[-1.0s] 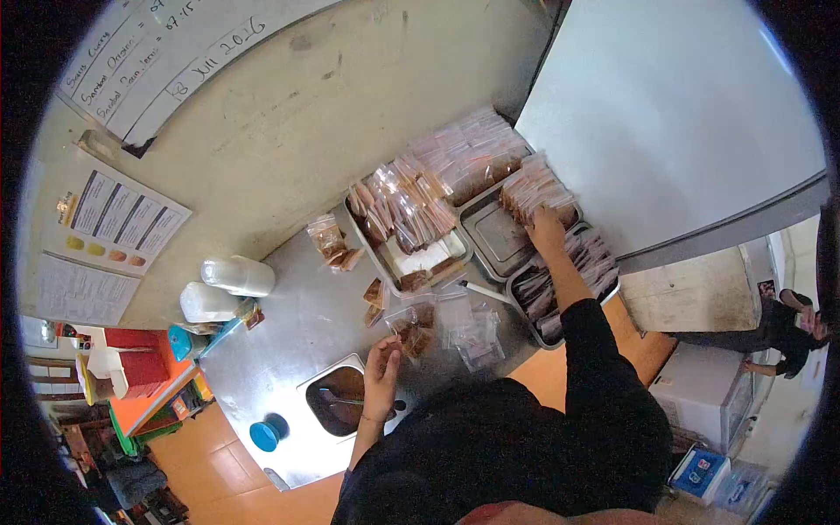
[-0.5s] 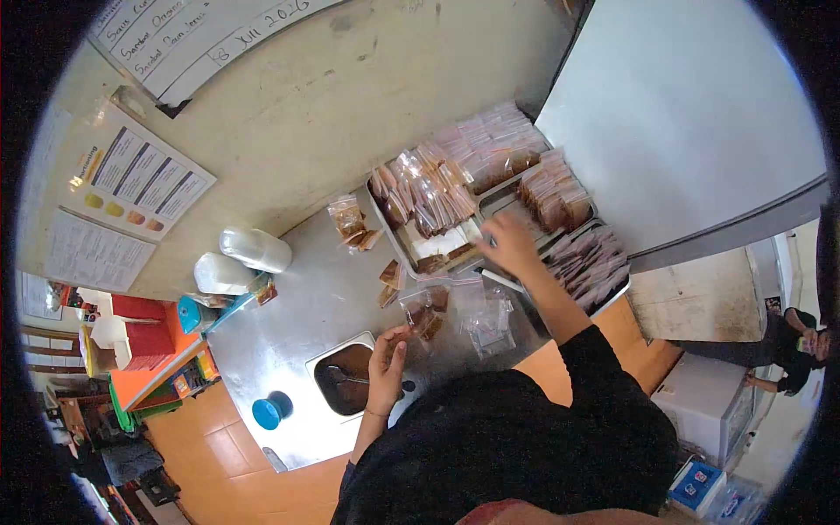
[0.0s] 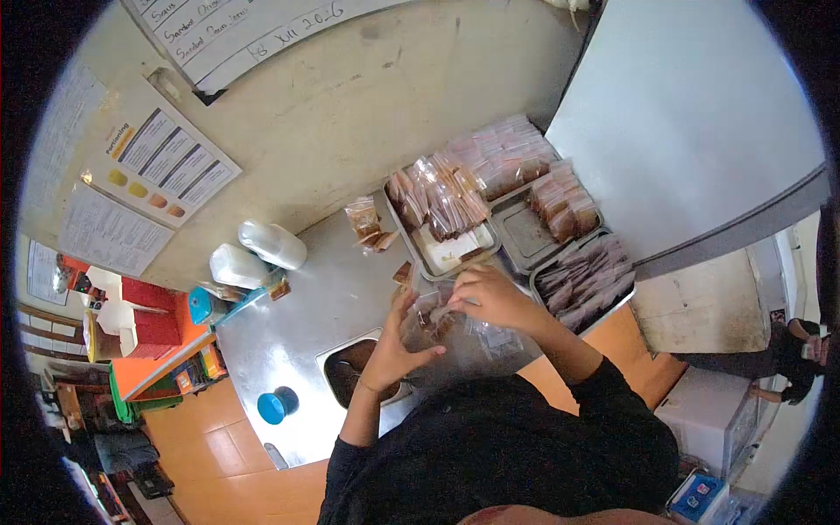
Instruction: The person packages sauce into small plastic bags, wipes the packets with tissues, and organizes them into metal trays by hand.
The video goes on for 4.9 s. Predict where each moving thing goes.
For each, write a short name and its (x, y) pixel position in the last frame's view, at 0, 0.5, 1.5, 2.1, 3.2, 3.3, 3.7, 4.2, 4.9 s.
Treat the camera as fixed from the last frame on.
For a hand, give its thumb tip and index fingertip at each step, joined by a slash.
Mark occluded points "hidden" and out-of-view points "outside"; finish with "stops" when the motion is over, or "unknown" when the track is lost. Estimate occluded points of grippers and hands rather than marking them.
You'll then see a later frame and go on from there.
bunch of brown sauce packets: (432, 319) (436, 336) (455, 336) (373, 343) (439, 355) (445, 358) (374, 358) (381, 346) (425, 377)
left hand: (437, 339)/(417, 299) (428, 321)/(450, 316) (443, 321)/(460, 314) (348, 338)/(369, 317) (408, 339)/(442, 323) (422, 346)/(450, 329) (381, 350)/(374, 327) (363, 336)/(382, 322) (402, 368)/(432, 343)
right hand: (458, 304)/(457, 298) (485, 269)/(481, 257) (458, 323)/(461, 311) (417, 282)/(408, 275) (433, 347)/(437, 333) (432, 347)/(433, 333) (453, 313)/(451, 301) (456, 323)/(452, 317) (420, 358)/(419, 348)

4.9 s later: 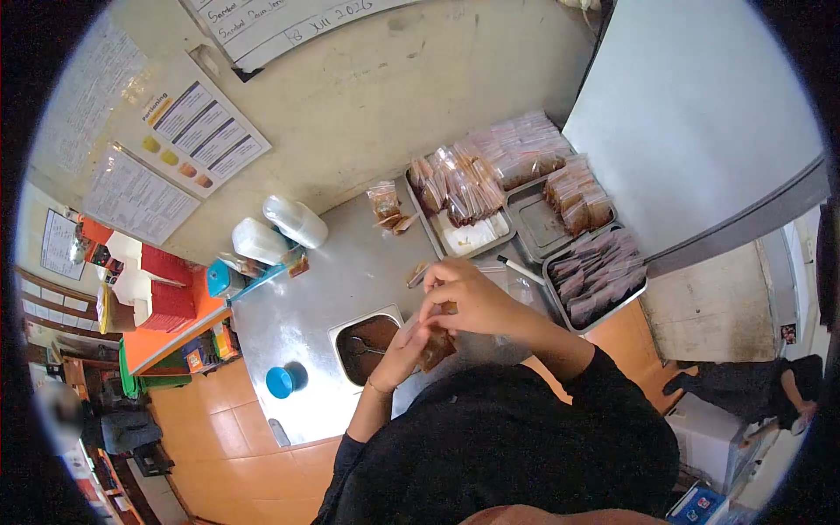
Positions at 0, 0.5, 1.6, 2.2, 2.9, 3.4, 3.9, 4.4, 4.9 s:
bunch of brown sauce packets: (434, 346) (390, 343) (466, 330) (538, 238) (579, 220) (577, 217) (581, 217) (586, 212) (586, 212)
left hand: (412, 329)/(443, 312) (368, 322)/(392, 316) (436, 304)/(473, 291) (444, 275)/(454, 255) (440, 281)/(447, 272) (439, 284)/(446, 276) (445, 284)/(450, 276) (442, 288)/(447, 281) (439, 291)/(445, 284)
right hand: (430, 322)/(430, 313) (424, 279)/(414, 265) (467, 311)/(468, 296) (553, 236)/(546, 226) (576, 215)/(573, 211) (577, 210)/(574, 209) (584, 210)/(581, 207) (578, 233)/(582, 234) (580, 238)/(584, 239)

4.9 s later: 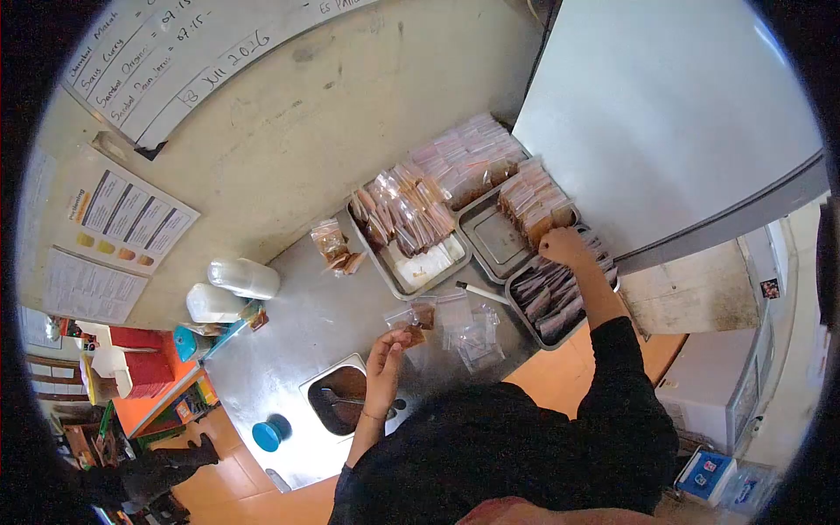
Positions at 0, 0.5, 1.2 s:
small clear sauce packet: (423, 314) (423, 314) (405, 337)
left hand: (396, 345)/(402, 334) (383, 355)/(386, 344) (360, 391)/(362, 378)
right hand: (542, 250)/(546, 249) (454, 289)/(463, 282) (415, 337)/(415, 334)

